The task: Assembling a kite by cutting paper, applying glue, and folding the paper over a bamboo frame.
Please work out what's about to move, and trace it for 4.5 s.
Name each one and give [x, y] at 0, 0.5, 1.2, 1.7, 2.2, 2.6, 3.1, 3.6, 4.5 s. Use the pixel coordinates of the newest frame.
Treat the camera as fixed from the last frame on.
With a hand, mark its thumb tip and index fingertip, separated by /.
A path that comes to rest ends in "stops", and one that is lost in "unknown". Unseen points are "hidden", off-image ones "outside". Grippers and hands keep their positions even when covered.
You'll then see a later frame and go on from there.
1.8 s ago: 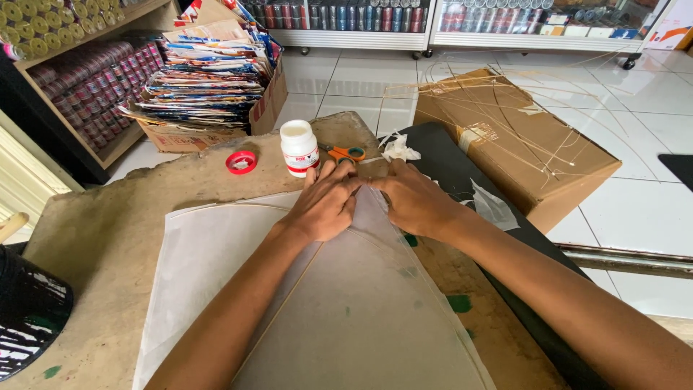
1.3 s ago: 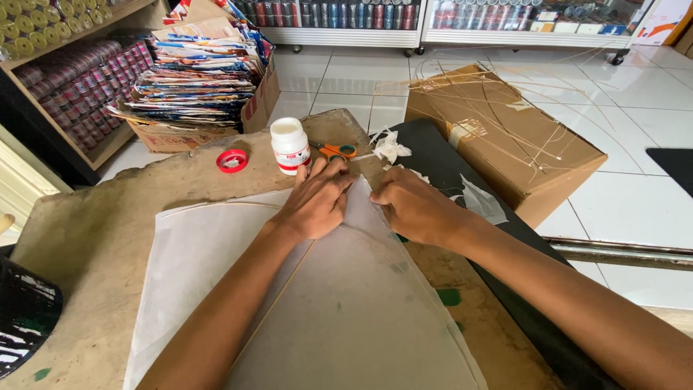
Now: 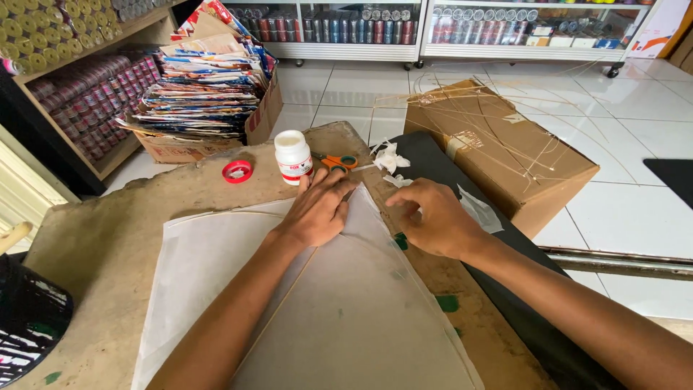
white paper kite with bamboo frame: [304, 303] [304, 303] [304, 303] [304, 303] [304, 303] [304, 303] [304, 303] [297, 311] [288, 314]
left hand: [341, 203]/[356, 191] [337, 194]/[346, 173] [297, 174]/[257, 136] [288, 179]/[265, 148] [292, 179]/[269, 150] [298, 179]/[268, 148] [298, 166]/[268, 135] [355, 220]/[368, 219] [357, 225]/[376, 232]
right hand: [406, 220]/[391, 203] [388, 199]/[372, 178] [285, 167]/[285, 143] [288, 178]/[291, 162] [291, 179]/[293, 167] [292, 177]/[289, 148] [373, 193]/[359, 178] [409, 238]/[391, 227] [415, 245]/[390, 244]

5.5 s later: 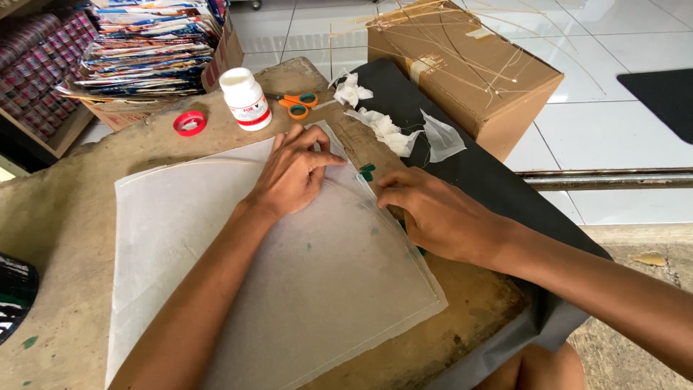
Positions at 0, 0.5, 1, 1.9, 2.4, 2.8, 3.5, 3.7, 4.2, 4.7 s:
right hand: [409, 204]/[375, 208] [383, 191]/[357, 176] [395, 202]/[366, 191] [429, 239]/[395, 225] [395, 190]/[367, 177] [397, 202]/[372, 193] [413, 217]/[382, 209] [416, 208]/[385, 207] [425, 222]/[398, 229] [403, 199]/[377, 188]

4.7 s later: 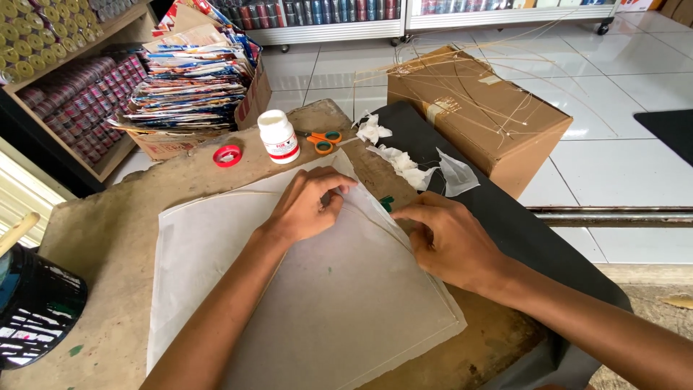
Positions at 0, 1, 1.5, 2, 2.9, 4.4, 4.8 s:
white paper kite with bamboo frame: [297, 277] [291, 280] [290, 278] [281, 266] [281, 266] [282, 279] [276, 278]
left hand: [335, 196]/[352, 195] [332, 200]/[335, 182] [310, 168]/[305, 159] [291, 156]/[247, 116] [281, 157]/[248, 126] [384, 227]/[383, 222] [375, 227]/[376, 223]
right hand: [419, 230]/[395, 219] [387, 231]/[374, 192] [378, 209]/[365, 176] [271, 140]/[267, 111] [276, 155]/[273, 138] [410, 234]/[403, 219] [403, 236]/[394, 225]

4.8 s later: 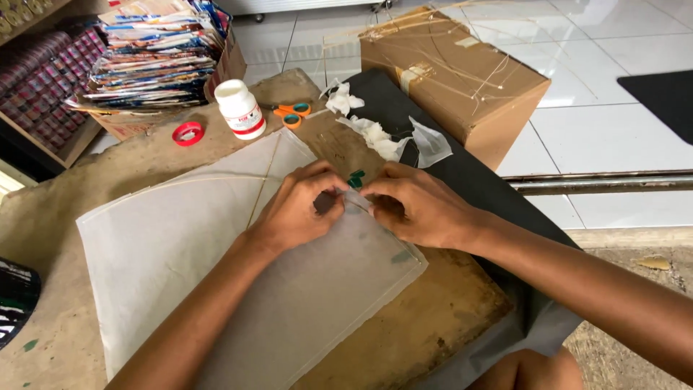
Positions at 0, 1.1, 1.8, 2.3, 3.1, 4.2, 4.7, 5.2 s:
white paper kite with bamboo frame: [243, 260] [241, 261] [241, 262] [241, 262] [242, 263] [261, 254] stops
left hand: [345, 202]/[346, 197] [340, 205]/[352, 201] [340, 206]/[352, 202] [341, 206]/[352, 202] [339, 205]/[352, 199] [256, 117]/[199, 66] [249, 125]/[194, 77] [249, 126]/[199, 84]
right hand: [373, 210]/[364, 199] [391, 210]/[371, 213] [397, 213]/[361, 204] [396, 217]/[366, 209] [421, 225]/[397, 234] [280, 121]/[276, 93] [234, 126]/[233, 104] [235, 128]/[233, 106]

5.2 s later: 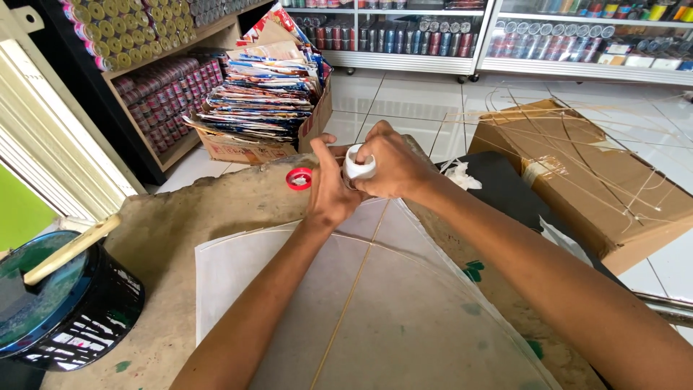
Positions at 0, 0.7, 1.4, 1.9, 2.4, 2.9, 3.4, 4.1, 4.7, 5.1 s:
white paper kite with bamboo frame: [346, 316] [346, 316] [331, 329] [333, 332] [331, 340] [332, 339] [335, 342] [339, 346] stops
left hand: [370, 190]/[338, 143] [422, 240]/[425, 207] [489, 344]/[514, 333] [491, 348]/[520, 337] [488, 347]/[517, 346] [482, 344]/[519, 345] [477, 342]/[523, 341] [479, 344]/[525, 342] [481, 344]/[522, 340] [466, 346]/[511, 339]
right hand: [357, 190]/[358, 167] [478, 281]/[466, 258] [550, 379]/[524, 352] [549, 380]/[526, 351] [550, 386]/[540, 357] [551, 386]/[532, 358] outside/[541, 379] outside/[536, 363] outside/[543, 377] outside

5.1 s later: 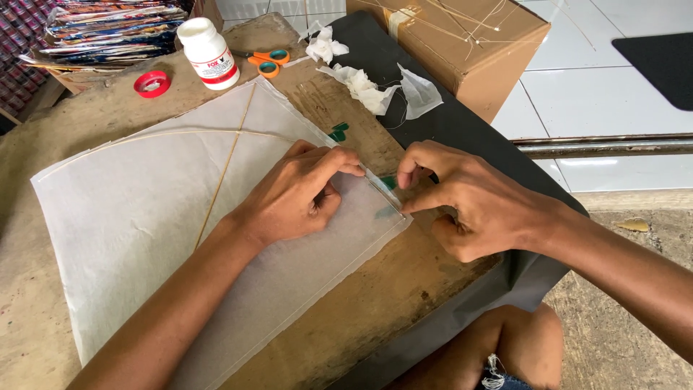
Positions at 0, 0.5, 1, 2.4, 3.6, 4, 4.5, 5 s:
white paper kite with bamboo frame: [210, 223] [211, 223] [211, 223] [221, 221] [226, 207] [227, 207] [225, 209] [189, 227]
left hand: [321, 188]/[353, 168] [321, 189]/[353, 168] [320, 189]/[354, 168] [284, 146]/[299, 109] [246, 85]/[252, 65] [255, 82]/[258, 64] [248, 69]/[252, 53] [194, 73]/[198, 50]
right hand: [445, 218]/[396, 217] [455, 215]/[419, 236] [457, 214]/[426, 237] [386, 169]/[366, 155] [302, 148]/[293, 146] [303, 146]/[296, 144] [302, 142]/[277, 138] [270, 141]/[242, 135]

